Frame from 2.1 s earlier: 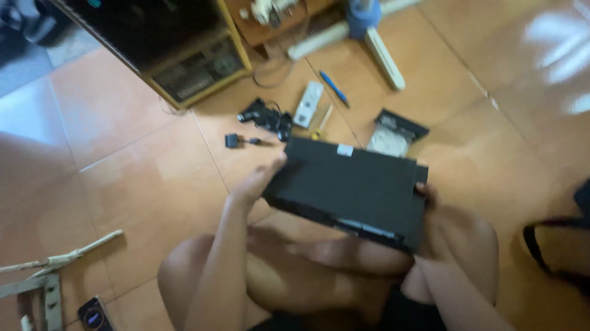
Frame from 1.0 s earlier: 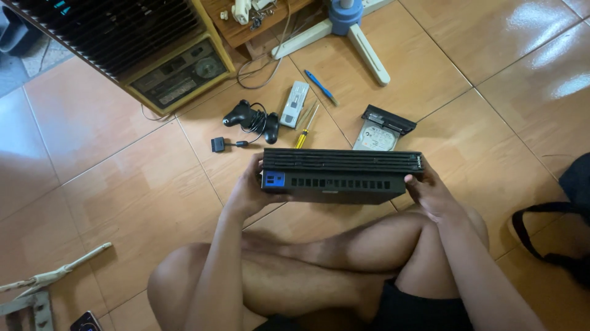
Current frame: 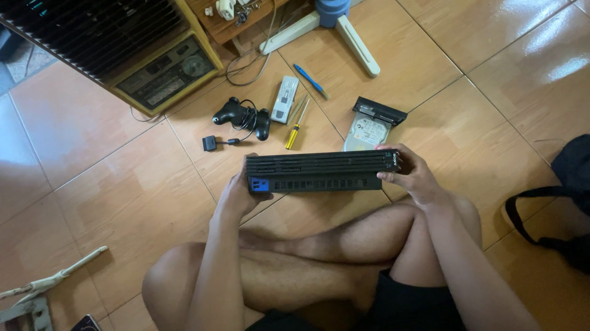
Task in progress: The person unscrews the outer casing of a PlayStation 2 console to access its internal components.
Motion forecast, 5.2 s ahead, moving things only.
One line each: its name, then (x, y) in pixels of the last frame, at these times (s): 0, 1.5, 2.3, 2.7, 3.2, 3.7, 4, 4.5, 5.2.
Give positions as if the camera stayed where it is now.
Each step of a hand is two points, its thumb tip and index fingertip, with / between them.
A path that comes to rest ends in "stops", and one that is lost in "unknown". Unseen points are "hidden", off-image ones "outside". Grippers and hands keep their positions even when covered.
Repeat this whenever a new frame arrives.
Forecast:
black PlayStation 2 console: (320, 171) (324, 178) (331, 169) (334, 166) (336, 163) (320, 164) (319, 166) (318, 175) (319, 162)
left hand: (275, 199)/(258, 161) (242, 187)/(244, 166) (260, 163)/(260, 167) (276, 176)/(257, 145) (295, 201)/(269, 162) (283, 194)/(261, 161) (285, 192)/(262, 162) (265, 193)/(242, 162) (261, 193)/(268, 182)
right hand: (376, 178)/(380, 150) (376, 183)/(380, 154) (399, 148)/(391, 144) (400, 145)/(396, 135) (403, 163)/(411, 138) (382, 181)/(390, 151) (381, 183)/(388, 155) (413, 209)/(419, 177) (427, 154)/(405, 131)

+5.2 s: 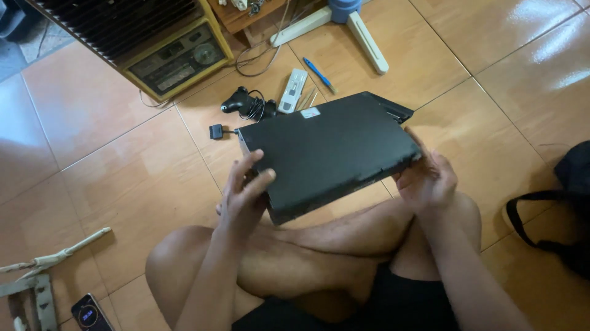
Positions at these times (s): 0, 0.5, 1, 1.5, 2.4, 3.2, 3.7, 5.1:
black PlayStation 2 console: (327, 154) (350, 173) (346, 167) (336, 170) (336, 214) (341, 211) (346, 205) (346, 217)
short yellow screwdriver: hidden hidden hidden hidden hidden (242, 168) (252, 172) (257, 186)
left hand: (267, 183)/(276, 171) (278, 184)/(265, 140) (250, 145)/(286, 162) (282, 155)/(276, 171) (275, 188)/(263, 178) (250, 172)/(252, 150) (254, 171)/(250, 167) (263, 181)/(266, 180)
right hand: (435, 153)/(414, 129) (421, 158)/(408, 154) (412, 158)/(407, 147) (399, 136)/(388, 141) (398, 154)/(389, 166) (307, 186)/(320, 168) (317, 177)/(325, 158) (314, 188)/(322, 172)

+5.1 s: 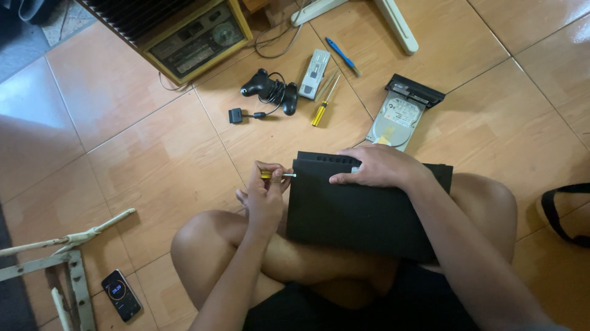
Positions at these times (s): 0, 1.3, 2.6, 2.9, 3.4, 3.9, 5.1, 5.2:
short yellow screwdriver: (275, 175) (280, 181) (276, 182) (278, 182) (288, 185) (282, 184) (278, 185) (277, 186)
left hand: (281, 169)/(284, 169) (291, 180)/(292, 180) (285, 183)/(291, 180) (290, 184)/(288, 180) stops

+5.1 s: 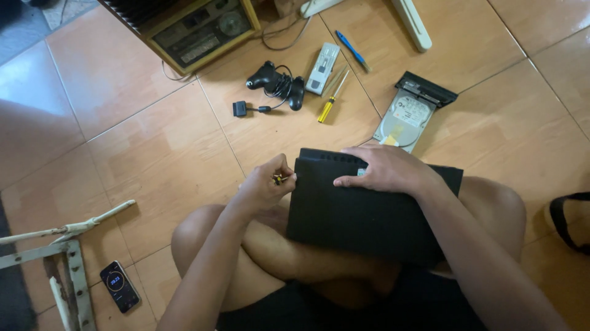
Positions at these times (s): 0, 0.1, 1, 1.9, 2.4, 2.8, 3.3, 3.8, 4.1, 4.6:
short yellow screwdriver: (281, 178) (280, 179) (284, 176) (285, 143) stops
long yellow screwdriver: (328, 104) (328, 104) (328, 104) (328, 104) (328, 104) (332, 106) (271, 88) (274, 134) (274, 133) (287, 145)
left hand: (298, 180)/(289, 175) (297, 179)/(290, 174) (297, 180)/(294, 171) (287, 151)/(286, 142) (289, 150)/(287, 141) (331, 133)/(329, 113) (269, 93)/(268, 85) (262, 142)/(264, 128) (263, 142)/(264, 129) (280, 158)/(282, 142)
right hand: (338, 179)/(347, 154) (339, 178)/(347, 154) (334, 176)/(344, 157) (343, 181)/(346, 155) (343, 192)/(344, 158) (344, 193)/(345, 157) (344, 182)/(353, 157) stops

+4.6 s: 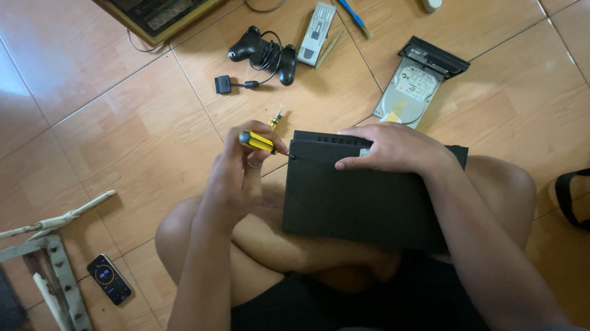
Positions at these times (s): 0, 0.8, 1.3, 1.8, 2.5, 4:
long yellow screwdriver: (265, 146) (288, 177) (283, 162) (288, 168) (280, 161) (262, 148)
left hand: (262, 146)/(264, 125) (291, 175)/(294, 161) (286, 165)/(275, 150) (294, 166)/(284, 161) (291, 155)/(286, 143) (289, 143)/(273, 124)

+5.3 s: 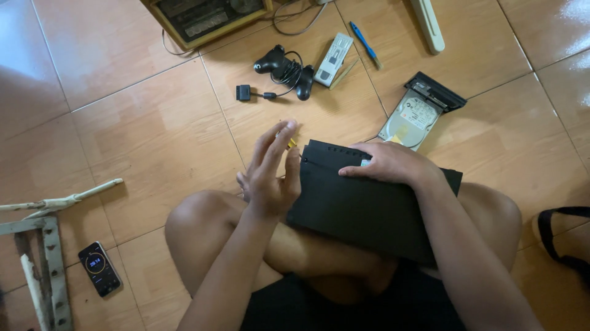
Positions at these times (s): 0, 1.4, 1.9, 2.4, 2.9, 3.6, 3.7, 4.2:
long yellow screwdriver: (291, 144) (263, 144) (291, 144) (287, 125) (283, 110) (287, 114) (288, 137) (262, 161)
long dark screw: hidden hidden hidden hidden (305, 115) (344, 109) stops
left hand: (299, 144)/(293, 123) (282, 136)/(270, 118) (302, 159)/(302, 156) (301, 155)/(297, 150) (297, 107)/(295, 109) (292, 112)/(295, 94) (292, 133)/(292, 116) (275, 162)/(274, 153)

